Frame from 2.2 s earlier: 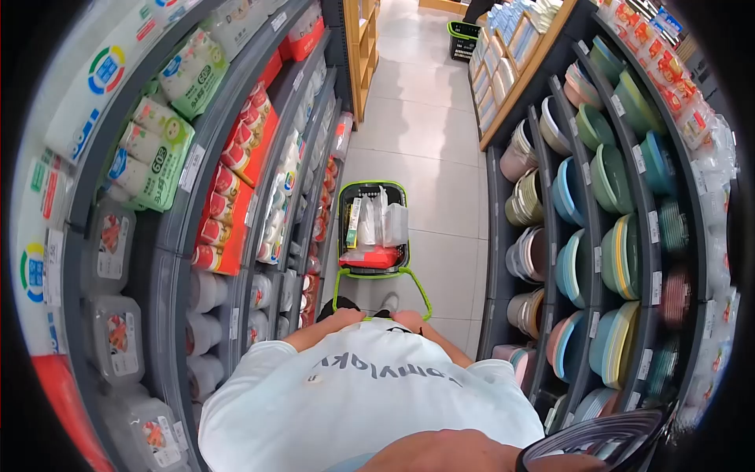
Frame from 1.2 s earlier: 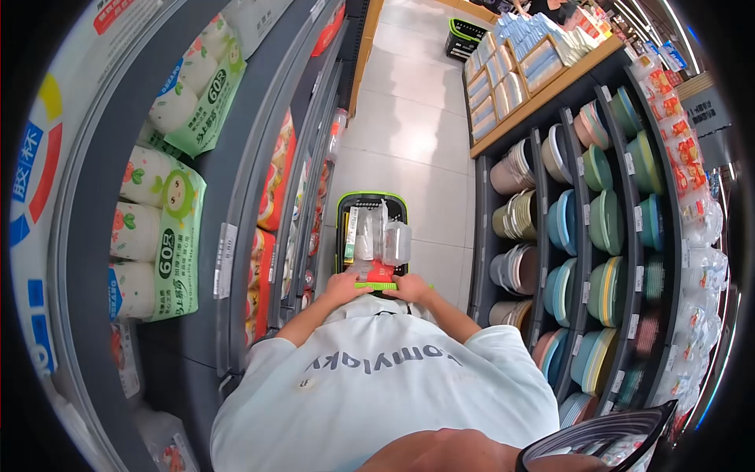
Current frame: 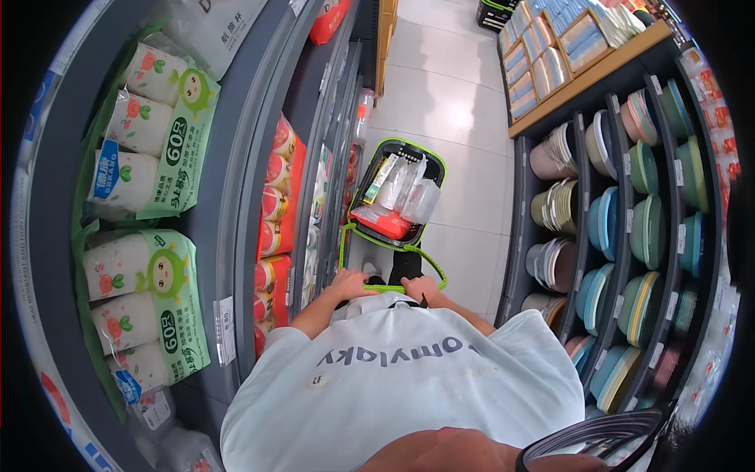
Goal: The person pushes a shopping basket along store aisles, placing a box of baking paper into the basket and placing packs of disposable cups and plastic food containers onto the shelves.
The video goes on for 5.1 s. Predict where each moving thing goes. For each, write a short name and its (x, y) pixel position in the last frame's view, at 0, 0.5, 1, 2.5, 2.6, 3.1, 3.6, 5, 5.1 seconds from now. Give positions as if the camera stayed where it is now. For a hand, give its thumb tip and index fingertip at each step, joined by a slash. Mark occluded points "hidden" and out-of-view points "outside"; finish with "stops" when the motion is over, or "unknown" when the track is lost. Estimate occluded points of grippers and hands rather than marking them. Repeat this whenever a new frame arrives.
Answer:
black and green shopping basket: (396, 195) (402, 217) (412, 209) (448, 115) (447, 109) (436, 87) (418, 62) (411, 58) (411, 56)
red DEKANG pack of clear disposable cups: (330, 18) (330, 18) (330, 18) (330, 18) (330, 18) (330, 18) (330, 18) outside outside
left hand: (376, 296)/(364, 283) (405, 289)/(393, 279) (401, 312)/(388, 298) (465, 233)/(440, 226) (463, 223)/(440, 219) (440, 191)/(425, 182) (427, 132)/(416, 125) (348, 7)/(321, 8) (350, 13)/(326, 10)
right hand: (404, 293)/(408, 285) (425, 289)/(439, 280) (420, 315)/(433, 309) (479, 227)/(490, 216) (478, 219)/(487, 207) (460, 187)/(468, 180) (449, 140)/(458, 136) (462, 117)/(464, 115) (461, 116)/(463, 114)

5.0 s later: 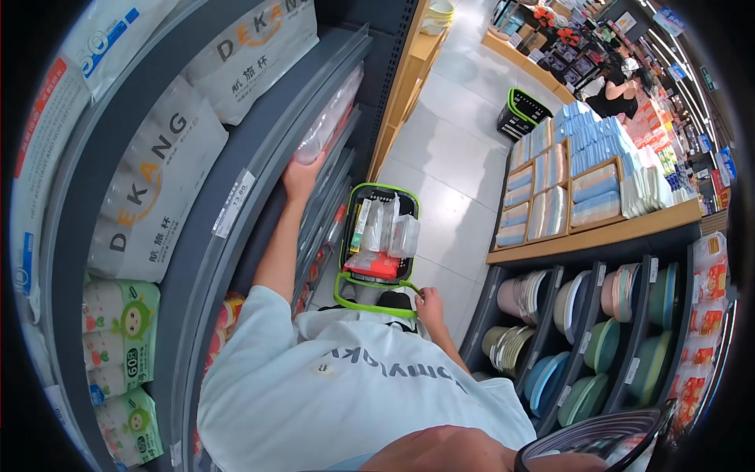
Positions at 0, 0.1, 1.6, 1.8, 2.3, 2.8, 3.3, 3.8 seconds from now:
black and green shopping basket: (380, 234) (380, 233) (359, 184) stops
red DEKANG pack of clear disposable cups: (329, 116) (336, 111) (416, 257) (418, 258) (413, 257) (408, 259) stops
left hand: (325, 155)/(298, 145) (328, 162)/(303, 147) (356, 230)/(347, 201) (358, 241)/(354, 210) (351, 229)/(349, 214) (345, 218)/(342, 218) stops
right hand: (418, 297)/(422, 293) (416, 296)/(420, 293) (478, 291)/(478, 258) (482, 292)/(483, 256) (476, 290)/(476, 255) (471, 286)/(471, 254) (467, 286)/(466, 256) (464, 281)/(465, 254)

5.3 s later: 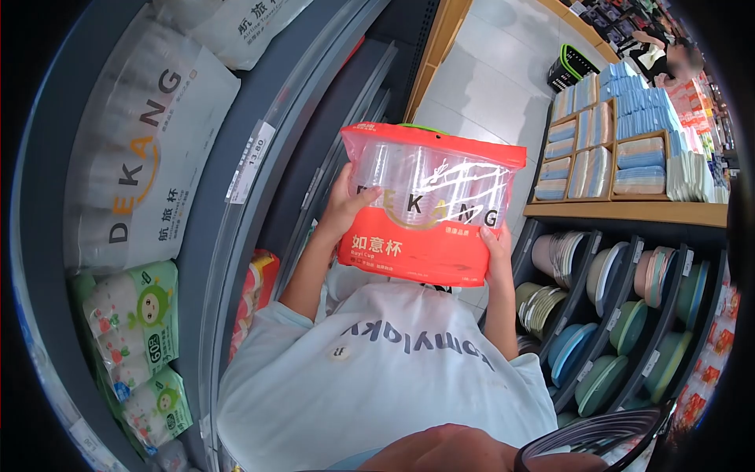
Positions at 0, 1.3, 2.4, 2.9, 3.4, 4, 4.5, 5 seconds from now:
black and green shopping basket: (422, 129) (422, 129) (446, 173) (446, 163) (447, 147) stops
red DEKANG pack of clear disposable cups: (427, 205) (368, 123) (357, 66) (359, 58) stops
red DEKANG pack of clear disposable cups: hidden (410, 210) (410, 210) (410, 210) (412, 206) (410, 211) (418, 173) (464, 151)
left hand: (380, 190)/(371, 161) (351, 170)/(325, 146) (347, 78)/(315, 74) (344, 146)/(310, 128) (345, 153)/(333, 144) (346, 151)/(333, 143) (341, 152)/(326, 146) (422, 227)/(418, 190)
right hand: (482, 227)/(484, 206) (450, 241)/(466, 219) (429, 263)/(435, 257) (435, 249)/(440, 252) (424, 211)/(426, 216) (423, 214)/(428, 217) (464, 211)/(451, 203) (506, 230)/(490, 203)

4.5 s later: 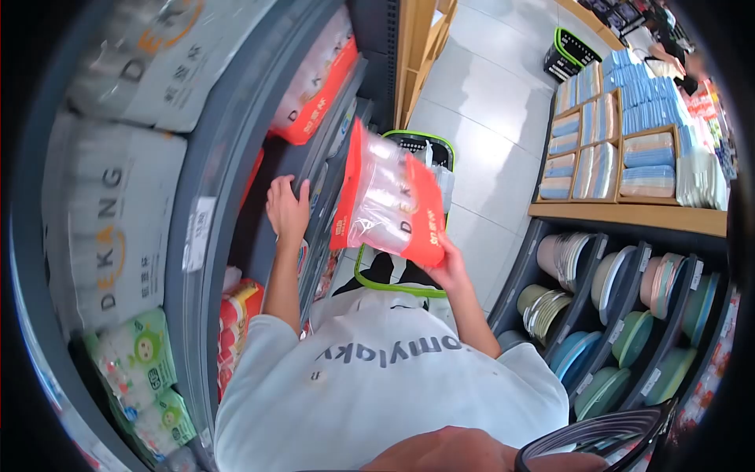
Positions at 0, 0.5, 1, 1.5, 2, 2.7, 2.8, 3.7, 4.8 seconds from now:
red DEKANG pack of clear disposable cups: (389, 201) (411, 197) (381, 226) (379, 246) (392, 237) (424, 231) (415, 244) (359, 211) (427, 253)
left hand: (306, 187)/(291, 182) (374, 276)/(369, 238) (312, 277)/(304, 226) (314, 249)/(313, 201) (321, 240)/(308, 191) (364, 247)/(344, 180) (365, 246)/(388, 205) (392, 244)/(447, 275) (372, 264)/(357, 204)
right hand: (440, 238)/(429, 228) (470, 275)/(455, 243) (533, 278)/(521, 232) (467, 290)/(477, 241) (481, 286)/(489, 240) (474, 321)/(500, 255) (479, 377)/(451, 297) (425, 291)/(443, 257) (476, 306)/(505, 252)

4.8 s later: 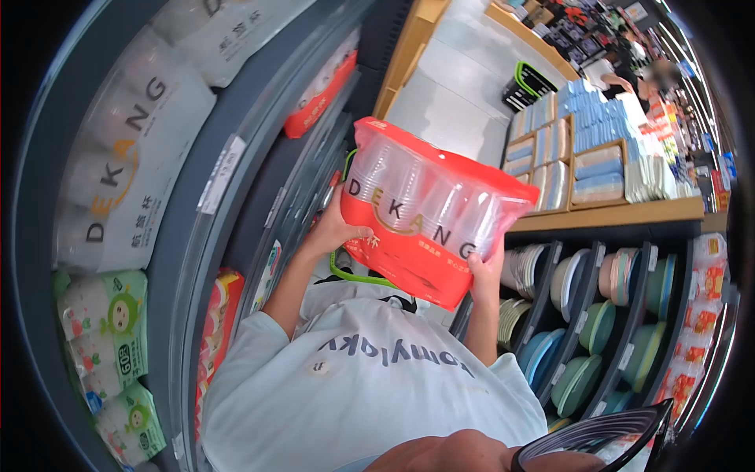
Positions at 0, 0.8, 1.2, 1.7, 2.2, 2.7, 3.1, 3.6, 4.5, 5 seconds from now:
black and green shopping basket: (352, 260) (352, 260) (352, 260) (367, 204) (370, 202) (371, 201) (376, 199) stops
red DEKANG pack of clear disposable cups: (431, 212) (291, 200) (254, 213) (267, 183) (262, 195) (263, 191) stops
left hand: (375, 232)/(358, 182) (254, 247)/(242, 237) (240, 230)/(226, 230) (234, 224)/(222, 225) (239, 228)/(228, 226) (234, 228)/(221, 229) (265, 246)/(225, 248) (262, 468)/(185, 467) outside (296, 385)/(283, 342)
right hand: (475, 254)/(489, 218) (437, 241)/(440, 212) (405, 258)/(407, 231) (407, 298)/(410, 273) (406, 294)/(407, 285) (412, 296)/(408, 289) (412, 297)/(407, 290) (408, 298)/(405, 291) (408, 302)/(404, 295) (407, 305)/(402, 296)

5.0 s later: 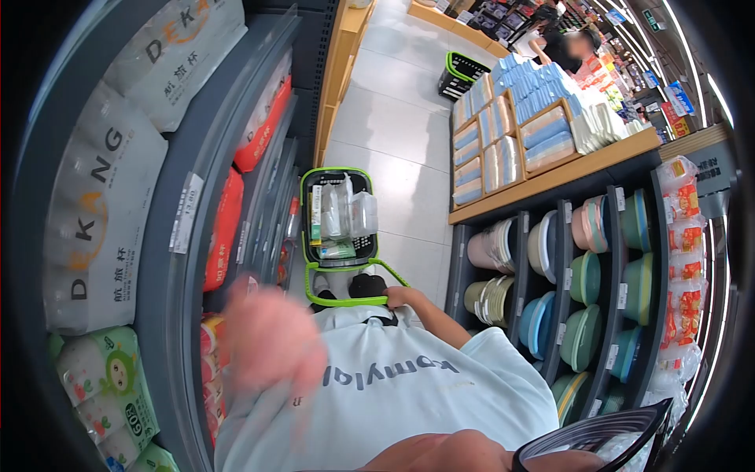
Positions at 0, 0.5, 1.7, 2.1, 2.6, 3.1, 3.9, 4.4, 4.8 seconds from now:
black and green shopping basket: (339, 218) (340, 226) (340, 281) (318, 324) (303, 372) (318, 394) (338, 428) (325, 441) (322, 439)
left hand: (297, 388)/(273, 345) (348, 326)/(338, 319) (314, 380)/(307, 369) (302, 408)/(291, 401) (291, 440)/(280, 432) (316, 460)/(304, 454) outside outside outside
right hand: (392, 308)/(386, 301) (393, 316)/(389, 312) (398, 404)/(401, 399) (361, 400)/(367, 390) (332, 432)/(338, 431) (354, 456)/(358, 452) (373, 461)/(375, 462) outside outside

